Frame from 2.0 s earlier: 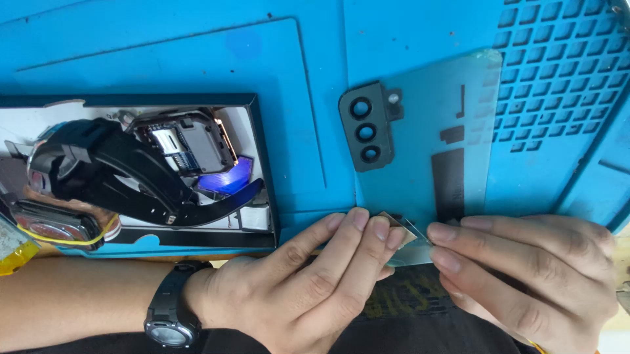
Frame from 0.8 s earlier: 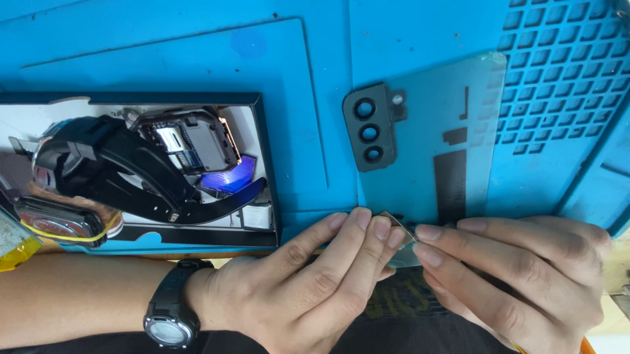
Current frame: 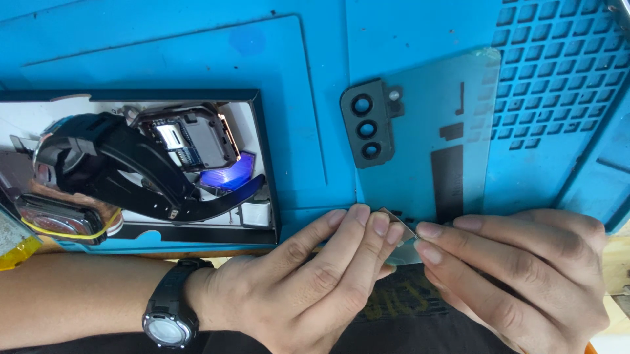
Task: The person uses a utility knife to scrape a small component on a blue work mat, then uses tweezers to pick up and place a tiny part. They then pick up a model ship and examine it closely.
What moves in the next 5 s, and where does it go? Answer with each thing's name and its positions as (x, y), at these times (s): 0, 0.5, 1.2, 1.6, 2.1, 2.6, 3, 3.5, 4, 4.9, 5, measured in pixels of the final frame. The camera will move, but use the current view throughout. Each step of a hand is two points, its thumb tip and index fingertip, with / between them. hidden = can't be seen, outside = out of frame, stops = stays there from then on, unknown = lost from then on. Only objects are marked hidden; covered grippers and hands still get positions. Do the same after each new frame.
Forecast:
yellow-handled utility knife: (465, 289) (483, 291) (482, 295) (512, 326) outside outside outside (551, 317) (539, 313) stops
small square watch screen component: (398, 227) (398, 232) (402, 233) (397, 248) (410, 282) (416, 264) (420, 245) (414, 234) (411, 233) stops
left hand: (400, 261)/(397, 229) (403, 266)/(400, 241) (415, 263)/(402, 241) (404, 281)/(402, 254) (391, 304)/(416, 288) (394, 285)/(425, 276) (400, 269)/(427, 255) (400, 264)/(418, 243) (398, 260)/(415, 239) stops
right hand: (416, 274)/(420, 257) (432, 282)/(436, 258) (436, 276)/(434, 255) (453, 300)/(460, 281) (469, 335)/(460, 302) (470, 323)/(461, 293) (487, 314)/(480, 291) (487, 293)/(488, 262) (478, 301)/(470, 266) (482, 299)/(472, 260) (482, 300)/(472, 259)

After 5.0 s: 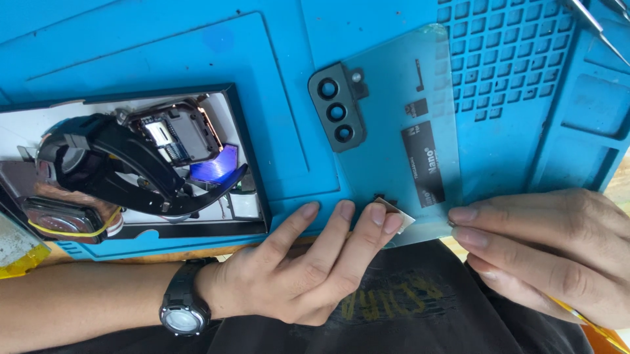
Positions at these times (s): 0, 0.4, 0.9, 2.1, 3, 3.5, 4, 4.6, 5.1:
yellow-handled utility knife: (527, 281) (509, 287) (497, 284) (499, 294) (527, 304) (442, 292) (478, 314) (536, 272) (503, 276)
small square watch screen component: (396, 214) (395, 215) (394, 215) (400, 216) (390, 222) (372, 230) (373, 237) (395, 221) (394, 217)
left hand: (390, 243)/(399, 218) (380, 251)/(396, 218) (380, 251)/(395, 217) (384, 257)/(403, 219) (389, 260)/(395, 226) (372, 294)/(389, 243) (369, 275)/(381, 246) (382, 256)/(396, 229) (382, 244)/(398, 223)
right hand: (475, 277)/(458, 234) (450, 272)/(437, 235) (431, 262)/(428, 232) (426, 258)/(428, 239) outside/(467, 265) (396, 311)/(408, 258) (441, 347)/(430, 271) outside/(538, 273) (466, 274)/(465, 233)

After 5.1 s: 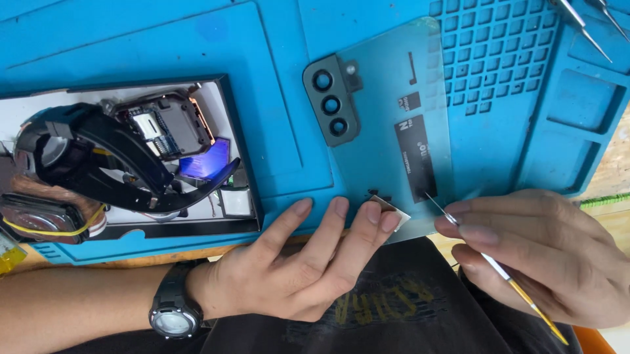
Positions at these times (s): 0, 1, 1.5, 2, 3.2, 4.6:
yellow-handled utility knife: (497, 267) (494, 275) (491, 273) (491, 273) (480, 276) (487, 281)
right hand: (461, 268)/(460, 226) (450, 267)/(438, 234) (443, 263)/(436, 238) (440, 264)/(431, 236) (433, 258)/(429, 233) (432, 264)/(429, 239)

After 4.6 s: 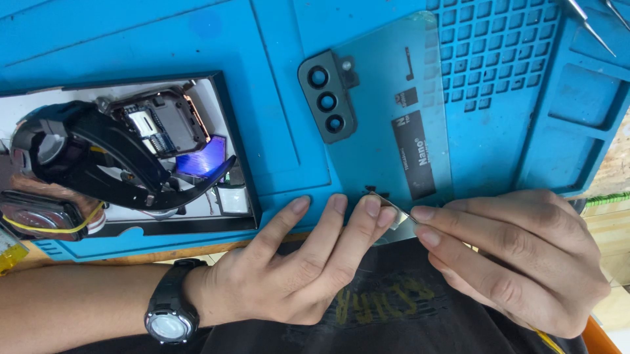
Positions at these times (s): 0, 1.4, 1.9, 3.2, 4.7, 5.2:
yellow-handled utility knife: (479, 280) (490, 296) (463, 351) (529, 304) (538, 284) (500, 279)
small square watch screen component: (391, 210) (374, 227) outside outside (381, 205) (384, 202)
transparent phone back cover: (385, 128) (385, 128) (385, 128) (364, 196) (356, 183) (356, 183)
left hand: (379, 244)/(391, 210) (375, 264)/(380, 235) outside outside (384, 245)/(390, 221) (392, 243)/(395, 219)
right hand: (426, 262)/(423, 237) (425, 276)/(423, 249) (436, 332)/(445, 318) (452, 260)/(491, 296) (502, 260)/(491, 234) (466, 283)/(453, 245)

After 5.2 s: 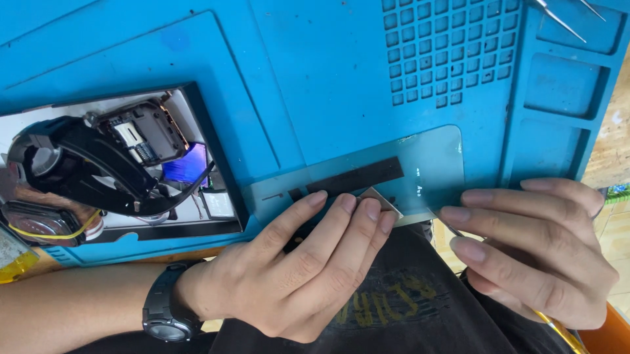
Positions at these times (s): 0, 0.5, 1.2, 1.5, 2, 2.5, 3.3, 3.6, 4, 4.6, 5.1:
yellow-handled utility knife: (507, 280) (512, 274) (514, 276) (516, 277) (511, 274) (500, 281) (488, 278) stops
small square watch screen component: (382, 204) (382, 203) (388, 210) (393, 213) (393, 210) (395, 208) stops
left hand: (392, 245)/(393, 220) (388, 245)/(392, 221) (395, 253)/(397, 220) (406, 242)/(399, 225) (408, 230)/(395, 220) stops
right hand: (472, 285)/(457, 246) (480, 275)/(464, 242) (474, 269)/(460, 237) (478, 267)/(462, 237) (476, 269)/(461, 237) (470, 278)/(451, 242) (452, 272)/(439, 240) (454, 271)/(437, 237) (455, 269)/(437, 236) (457, 266)/(441, 235) (453, 266)/(434, 236)

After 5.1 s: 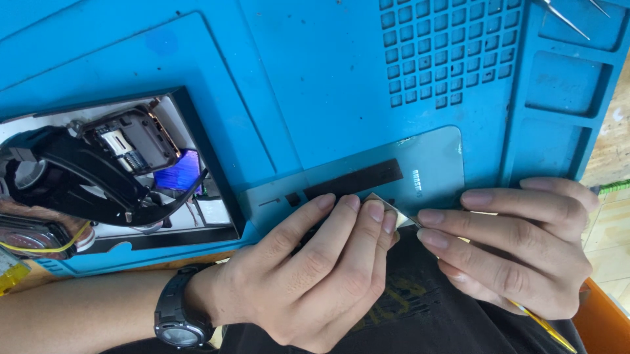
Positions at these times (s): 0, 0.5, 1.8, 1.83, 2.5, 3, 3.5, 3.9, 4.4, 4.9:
yellow-handled utility knife: (486, 280) (480, 280) (479, 280) (479, 281) (482, 286) (486, 290) (490, 288) (482, 314) outside outside
small square watch screen component: (388, 210) (387, 211) (387, 212) (387, 212) (386, 213) (387, 214) (376, 226) (345, 272) (297, 286) (250, 299)
left hand: (402, 237)/(392, 219) (403, 238)/(395, 218) (403, 235)/(390, 219) (403, 235)/(390, 219) (403, 229)/(388, 220) (406, 229)/(389, 220) (390, 248)/(382, 240) (346, 293)/(341, 269) (264, 330)/(266, 317) (318, 334)/(288, 314)
right hand: (448, 269)/(429, 238) (440, 269)/(425, 239) (437, 271)/(425, 239) (438, 270)/(424, 239) (430, 262)/(419, 243) (433, 260)/(423, 243) (447, 271)/(424, 243) (436, 291)/(413, 255) outside/(465, 339) outside

